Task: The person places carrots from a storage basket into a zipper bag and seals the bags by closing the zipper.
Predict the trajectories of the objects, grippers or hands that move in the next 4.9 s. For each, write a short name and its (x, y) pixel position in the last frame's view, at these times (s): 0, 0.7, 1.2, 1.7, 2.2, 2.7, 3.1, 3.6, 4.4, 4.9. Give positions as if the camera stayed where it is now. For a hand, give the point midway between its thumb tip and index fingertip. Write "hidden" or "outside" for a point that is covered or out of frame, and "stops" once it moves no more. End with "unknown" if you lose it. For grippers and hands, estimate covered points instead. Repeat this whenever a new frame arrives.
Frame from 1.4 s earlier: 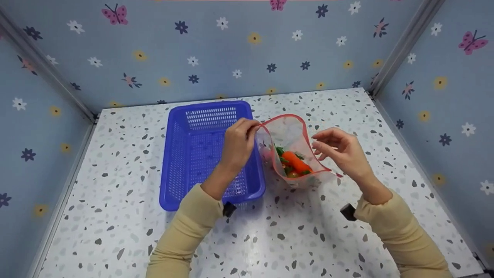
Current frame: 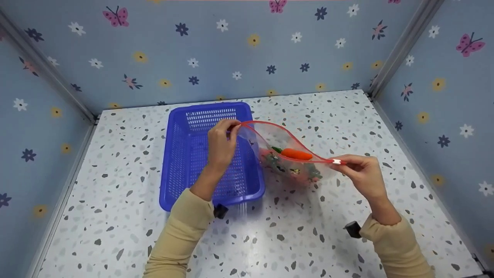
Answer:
clear zipper bag with red seal and carrots: (289, 159) (289, 157) (291, 155) (282, 149) (279, 147) (277, 149) (304, 164) (315, 169) (313, 161) (310, 154)
left hand: (235, 121) (237, 126) (285, 143) (309, 143) (311, 144) (310, 145) (294, 143) (264, 146) (251, 137) (231, 135)
right hand: (326, 161) (321, 150) (317, 145) (314, 146) (312, 146) (317, 144) (340, 134) (369, 127) (368, 120) (359, 110)

